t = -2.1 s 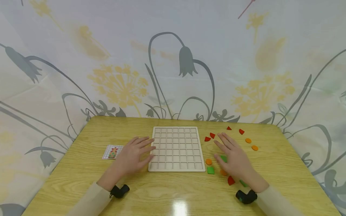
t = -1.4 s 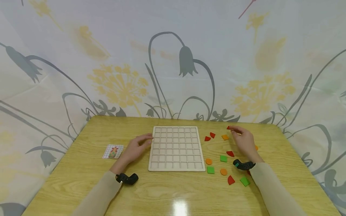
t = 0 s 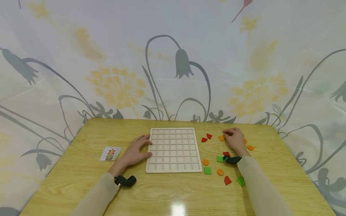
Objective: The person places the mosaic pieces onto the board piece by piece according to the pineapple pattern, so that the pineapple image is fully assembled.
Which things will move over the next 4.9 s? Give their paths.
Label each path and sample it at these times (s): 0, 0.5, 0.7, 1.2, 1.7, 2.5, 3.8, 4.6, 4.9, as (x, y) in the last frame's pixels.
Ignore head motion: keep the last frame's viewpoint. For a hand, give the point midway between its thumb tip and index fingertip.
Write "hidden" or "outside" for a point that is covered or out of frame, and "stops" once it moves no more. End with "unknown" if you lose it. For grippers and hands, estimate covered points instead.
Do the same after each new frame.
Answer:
red triangle piece: (225, 132) (225, 132) (222, 128) (191, 130) (174, 135) stops
right hand: (224, 132) (224, 131) (220, 128) (190, 130) (173, 136) (174, 138) (218, 131) (219, 135) (218, 135)

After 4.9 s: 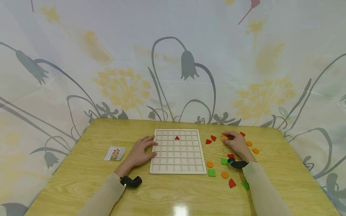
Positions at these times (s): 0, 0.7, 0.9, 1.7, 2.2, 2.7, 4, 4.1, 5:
orange square piece: (224, 139) (218, 135) (208, 135) (178, 143) stops
right hand: (223, 136) (217, 134) (209, 133) (181, 139) (179, 140) (184, 135) (214, 135) stops

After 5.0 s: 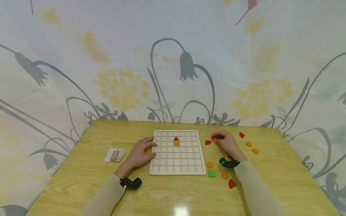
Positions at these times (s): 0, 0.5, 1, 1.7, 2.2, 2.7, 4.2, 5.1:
red quarter-circle piece: (214, 138) (212, 135) (196, 137) (183, 141) stops
right hand: (214, 137) (212, 135) (197, 137) (185, 140) (185, 142) (185, 141) (208, 140) (207, 139)

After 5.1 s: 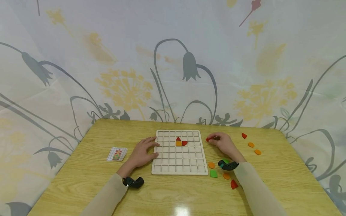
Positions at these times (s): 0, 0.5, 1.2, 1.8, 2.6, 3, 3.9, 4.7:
red quarter-circle piece: (208, 140) (192, 139) (175, 140) (173, 142) stops
right hand: (209, 139) (195, 138) (178, 140) (175, 141) (175, 141) (185, 134) (229, 147) (230, 158)

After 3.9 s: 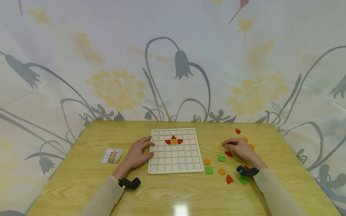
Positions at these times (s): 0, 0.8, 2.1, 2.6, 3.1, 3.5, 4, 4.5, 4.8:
orange round piece: (222, 172) (222, 172) (222, 171) (222, 171) (214, 159) (197, 148) (178, 144) (174, 146) (174, 147)
right hand: (224, 144) (224, 154) (222, 171) (221, 171) (213, 158) (197, 149) (179, 145) (176, 146) (176, 148)

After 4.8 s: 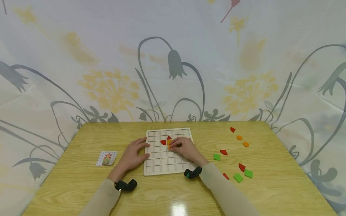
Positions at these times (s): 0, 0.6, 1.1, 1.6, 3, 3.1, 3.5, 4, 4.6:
red quarter-circle piece: (224, 152) (224, 152) (224, 152) (223, 152) (202, 138) (198, 137) (185, 139) (177, 145) (176, 147)
right hand: (171, 149) (182, 138) (210, 139) (223, 151) (201, 139) (198, 138) (187, 138) (178, 144) (178, 146)

